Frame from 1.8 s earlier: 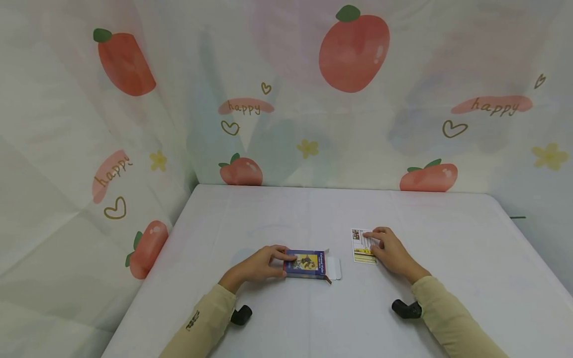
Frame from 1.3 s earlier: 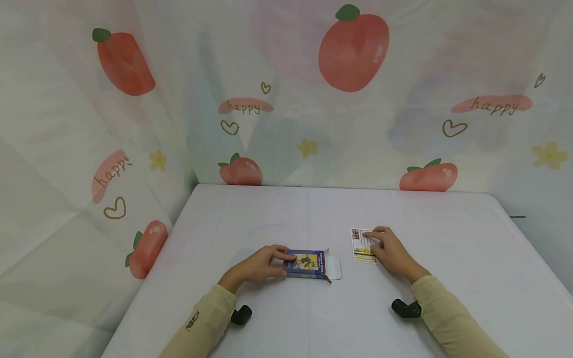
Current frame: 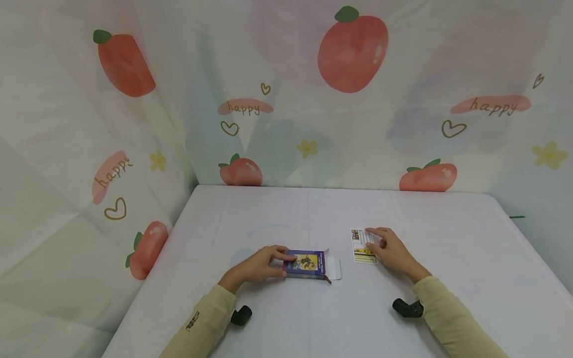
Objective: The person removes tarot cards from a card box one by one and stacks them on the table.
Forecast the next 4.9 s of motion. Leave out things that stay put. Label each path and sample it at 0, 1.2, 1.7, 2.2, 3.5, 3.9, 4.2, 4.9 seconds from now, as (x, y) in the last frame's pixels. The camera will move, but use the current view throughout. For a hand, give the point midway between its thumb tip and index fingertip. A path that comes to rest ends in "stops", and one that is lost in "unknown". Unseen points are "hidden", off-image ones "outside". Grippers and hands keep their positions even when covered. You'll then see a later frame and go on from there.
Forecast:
right hand: (376, 237) (386, 229) (365, 246) (347, 264) (337, 267) stops

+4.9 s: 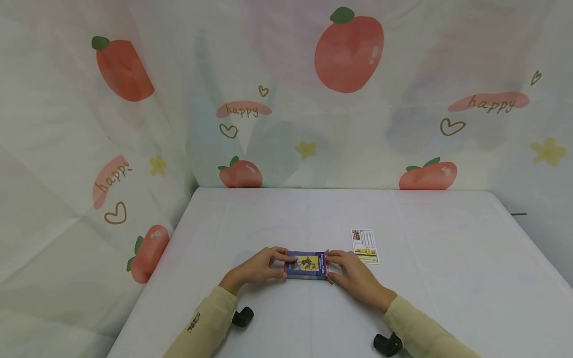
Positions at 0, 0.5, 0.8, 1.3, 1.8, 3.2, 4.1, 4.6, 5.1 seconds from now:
tarot card with red-robed figure: hidden hidden (332, 266) (333, 266) (333, 265) (345, 261) (360, 263) (364, 261) (369, 259)
right hand: (335, 266) (336, 270) (339, 269) (344, 271) (348, 269) (370, 257) (379, 250) (378, 247) (382, 244)

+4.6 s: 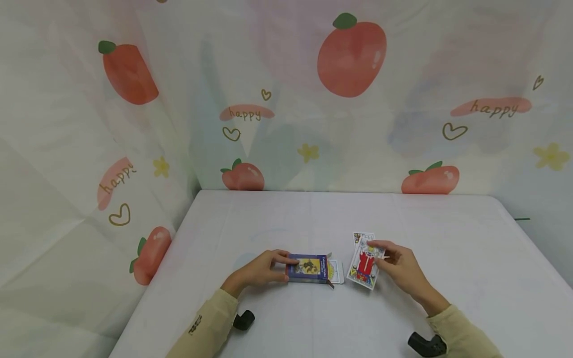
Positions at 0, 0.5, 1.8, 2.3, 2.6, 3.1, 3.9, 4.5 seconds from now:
tarot card with red-robed figure: (365, 265) (371, 262) (374, 257) (375, 251) (376, 248) (371, 247) (369, 248) (366, 249)
right hand: (380, 250) (384, 247) (383, 243) (386, 237) (387, 235) (383, 234) (381, 238) (378, 240)

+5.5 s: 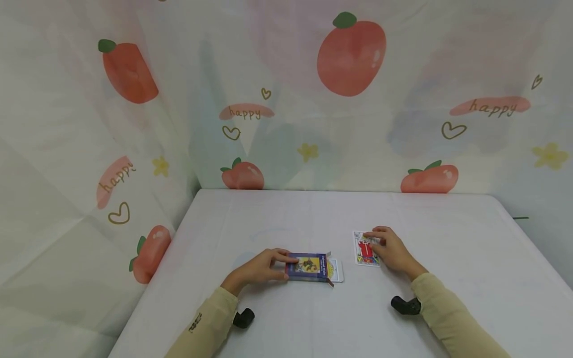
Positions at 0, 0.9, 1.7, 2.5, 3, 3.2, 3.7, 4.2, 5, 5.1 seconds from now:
right hand: (377, 240) (378, 235) (381, 230) (349, 262) (342, 267) stops

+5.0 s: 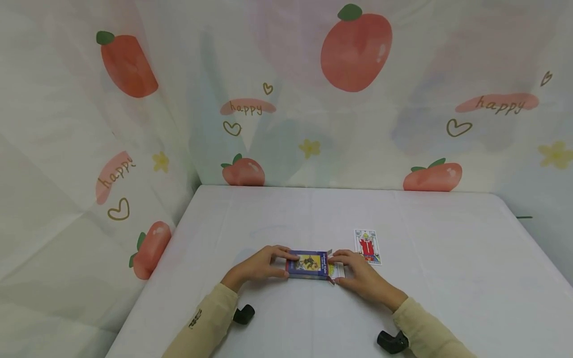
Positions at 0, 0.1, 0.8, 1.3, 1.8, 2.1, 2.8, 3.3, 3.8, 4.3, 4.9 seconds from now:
tarot card with yellow arc: (333, 266) (333, 266) (336, 265) (340, 265) (344, 263) (346, 261) (354, 258) (363, 260) (366, 257) (369, 253) (377, 247)
right hand: (341, 270) (341, 269) (348, 267) (355, 266) (362, 265) (367, 261) (373, 251) (379, 245) (382, 243) (384, 241) (390, 234)

